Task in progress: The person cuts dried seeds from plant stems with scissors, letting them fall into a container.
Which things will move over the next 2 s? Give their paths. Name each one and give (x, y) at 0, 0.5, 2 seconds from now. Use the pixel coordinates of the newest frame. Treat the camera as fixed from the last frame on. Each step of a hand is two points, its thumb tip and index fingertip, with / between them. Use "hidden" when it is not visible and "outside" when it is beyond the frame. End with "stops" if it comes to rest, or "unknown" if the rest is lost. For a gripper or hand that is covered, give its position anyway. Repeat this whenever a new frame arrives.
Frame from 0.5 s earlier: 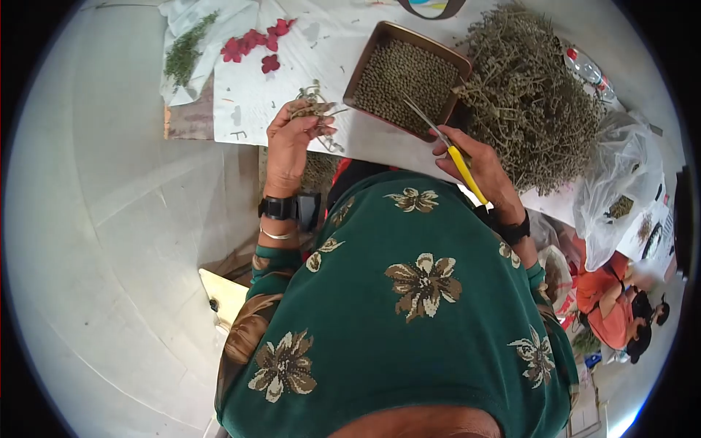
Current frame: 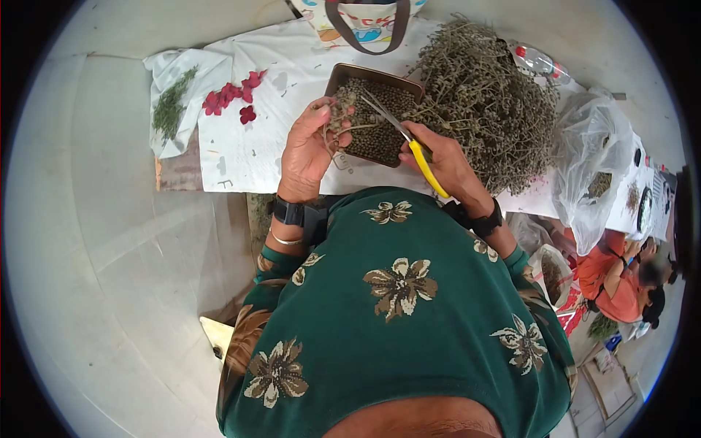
small bunch of dried seed stems: (340, 115) (348, 118) (358, 115)
left hand: (329, 115)/(331, 99) (356, 119)/(355, 97) (366, 117)/(376, 89)

